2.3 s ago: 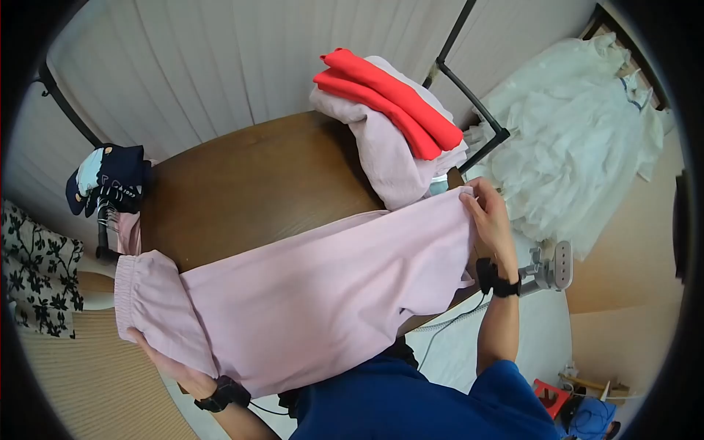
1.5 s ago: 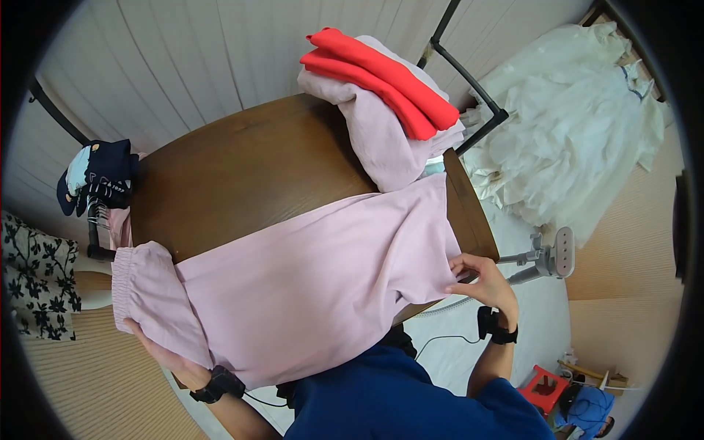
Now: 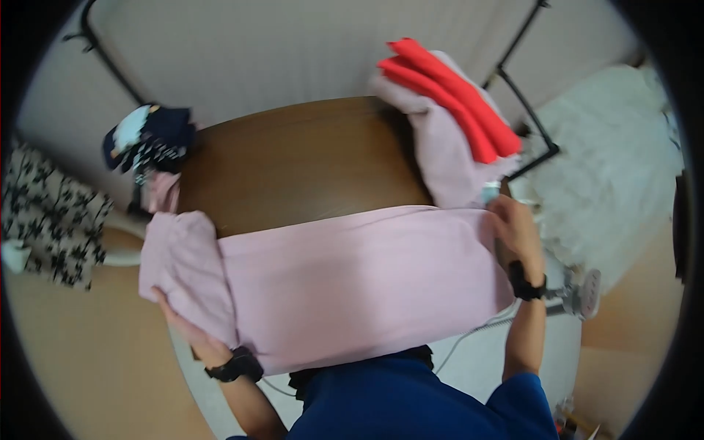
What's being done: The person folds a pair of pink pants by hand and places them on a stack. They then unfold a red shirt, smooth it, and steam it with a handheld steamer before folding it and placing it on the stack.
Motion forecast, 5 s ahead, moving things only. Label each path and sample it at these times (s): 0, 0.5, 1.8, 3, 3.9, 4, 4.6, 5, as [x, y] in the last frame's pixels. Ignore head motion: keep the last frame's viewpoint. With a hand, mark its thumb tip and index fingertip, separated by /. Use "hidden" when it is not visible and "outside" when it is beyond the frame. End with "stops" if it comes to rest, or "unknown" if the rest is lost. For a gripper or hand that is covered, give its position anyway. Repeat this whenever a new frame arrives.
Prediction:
pink pants: [330, 286] [290, 296] [262, 294] [253, 296] [335, 290] [334, 284] [348, 287] [365, 286]
left hand: [151, 288]/[174, 261] [145, 345]/[152, 298] [102, 333]/[112, 310] [66, 350]/[69, 319] [363, 337]/[379, 291] [385, 349]/[405, 303] [285, 286]/[296, 236] [333, 283]/[354, 248]
right hand: [491, 216]/[495, 211] [456, 260]/[457, 247] [270, 215]/[285, 207] [326, 348]/[299, 305] [376, 290]/[348, 267] [394, 290]/[374, 267] [434, 261]/[432, 249] [432, 307]/[427, 277]

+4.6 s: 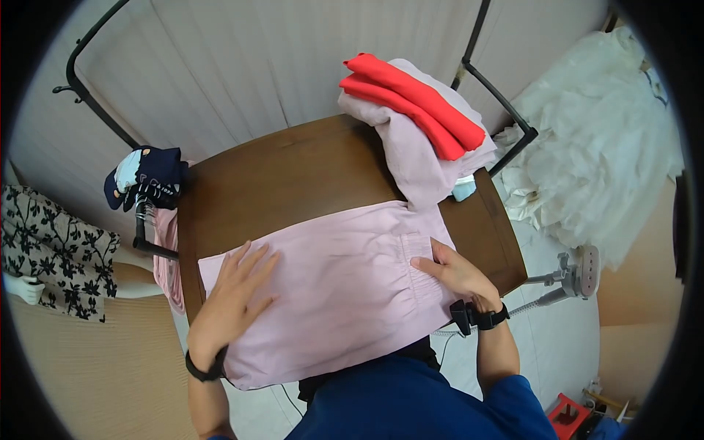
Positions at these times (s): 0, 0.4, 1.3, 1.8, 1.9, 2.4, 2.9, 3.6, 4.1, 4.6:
pink pants: [330, 295] [344, 292] [325, 293] [314, 285] [309, 285] [300, 288] [302, 287] [306, 289] [319, 284] [324, 284]
left hand: [273, 298]/[276, 253] [318, 294]/[336, 259] [235, 276]/[226, 269] [229, 264]/[215, 243] [227, 271]/[205, 235] [248, 370]/[234, 349] [226, 378]/[225, 374] [209, 251]/[204, 241] [211, 246]/[206, 248] [206, 233]/[202, 235]
right hand: [411, 263]/[412, 252] [405, 305]/[401, 277] [443, 242]/[448, 240] [436, 242]/[443, 235] [440, 240]/[451, 226] [382, 287]/[369, 257] [383, 296]/[373, 253] [351, 352]/[333, 328] [253, 376]/[242, 368] [250, 381]/[246, 375]

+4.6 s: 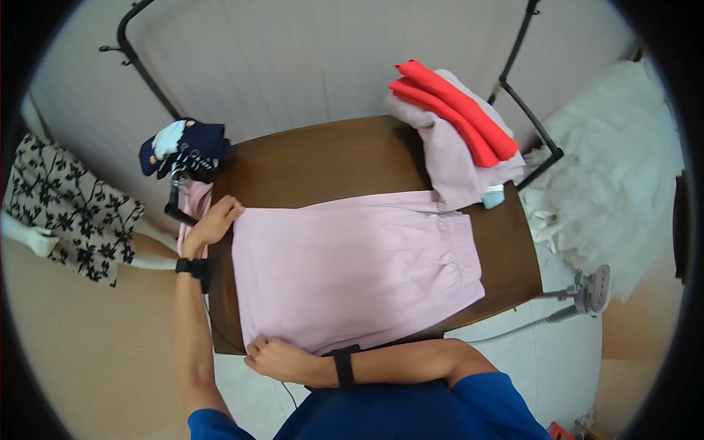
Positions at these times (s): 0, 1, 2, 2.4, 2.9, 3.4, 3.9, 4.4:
pink pants: [352, 273] [316, 271] [313, 268] [316, 268] [308, 276] [354, 249] [370, 249] [352, 244]
left hand: [241, 209]/[236, 212] [210, 266]/[206, 251] [209, 245]/[192, 244] [212, 260]/[204, 276] [188, 261]/[183, 271] [284, 145]/[283, 173] [365, 157]/[366, 171] [380, 285]/[383, 213]
right hand: [263, 361]/[260, 355] [253, 376]/[235, 361] [277, 354]/[275, 338] [271, 362]/[267, 349] [264, 383]/[244, 370] [395, 339]/[404, 317] [449, 273]/[456, 253] [398, 272]/[395, 223]

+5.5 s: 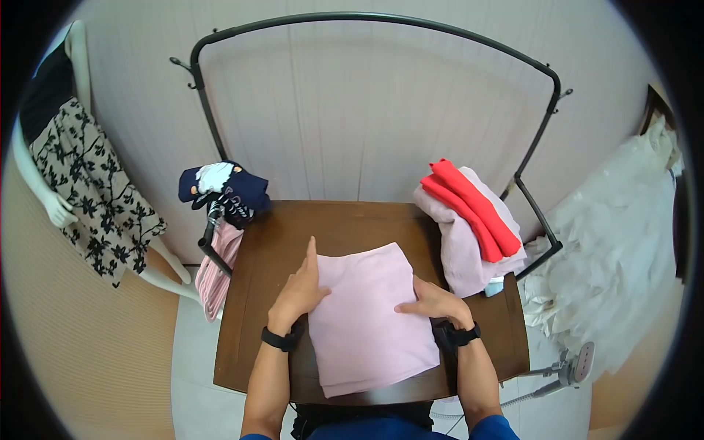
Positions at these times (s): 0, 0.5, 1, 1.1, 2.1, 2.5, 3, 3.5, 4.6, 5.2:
pink pants: [368, 319] [371, 292] [381, 270] [381, 266] [377, 266] [379, 266] [381, 267] [380, 262] [438, 343] [388, 288]
left hand: [328, 293]/[309, 240] [355, 255]/[364, 244] [338, 221]/[347, 204] [335, 222]/[346, 203] [332, 211]/[338, 196] [335, 213]/[343, 202] [336, 223]/[349, 220] [333, 217]/[359, 215] [365, 366]/[435, 353] [319, 244]/[348, 235]
right hand: [398, 309]/[399, 279] [399, 300]/[400, 280] [414, 296]/[410, 273] [417, 295]/[411, 275] [429, 280]/[415, 265] [430, 266]/[419, 256] [434, 263]/[423, 255] [426, 261]/[424, 249] [439, 354]/[411, 341] [437, 299]/[421, 275]

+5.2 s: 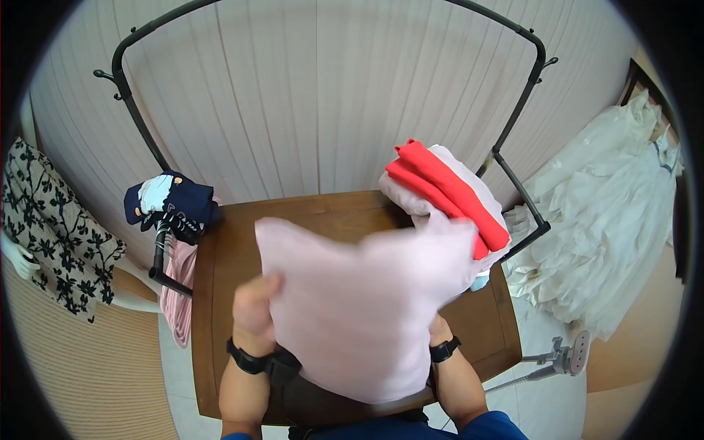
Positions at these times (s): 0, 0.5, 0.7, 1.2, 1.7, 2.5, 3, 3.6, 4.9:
pink pants: [357, 308] [364, 296] [365, 298] [354, 289] [351, 295] [343, 261] [313, 278] [307, 293] [324, 318]
left hand: [264, 276]/[298, 258] [262, 217]/[279, 209] [342, 271]/[347, 282] [390, 304]/[348, 314] [373, 296]/[358, 298] [291, 228]/[315, 226] [288, 301]/[304, 295] [291, 321]/[316, 310] [324, 362]/[335, 333]
right hand: [417, 308]/[396, 278] [405, 268]/[388, 269] [403, 271]/[389, 269] [371, 321]/[372, 274] [377, 330]/[365, 277] [441, 288]/[391, 263] [364, 340]/[370, 272] [355, 332]/[337, 303] [386, 358]/[364, 344]

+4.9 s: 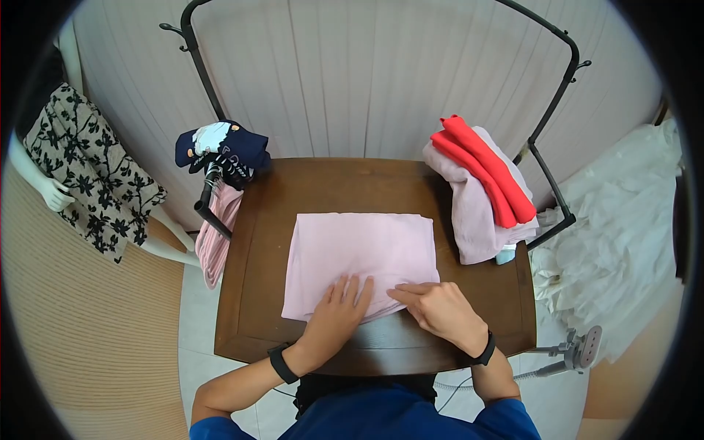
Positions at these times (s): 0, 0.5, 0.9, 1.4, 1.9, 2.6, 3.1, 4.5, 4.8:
pink pants: [361, 262] [364, 288] [365, 301] [361, 298] [360, 295] [361, 289] [359, 283] [354, 275] [354, 276]
left hand: [352, 309]/[368, 279] [343, 322]/[364, 300] [348, 306]/[352, 291] [334, 287]/[335, 284] [322, 308]/[333, 290] [308, 285]/[320, 276] [315, 261]/[301, 269] [312, 288]/[342, 265] [302, 296]/[330, 269]
right hand: [413, 308]/[396, 290] [424, 333]/[406, 302] [425, 298]/[414, 288] [412, 262]/[407, 267] [418, 271]/[414, 260] [417, 260]/[423, 259] [414, 261]/[429, 259] [429, 288]/[421, 258] [431, 298]/[424, 270]

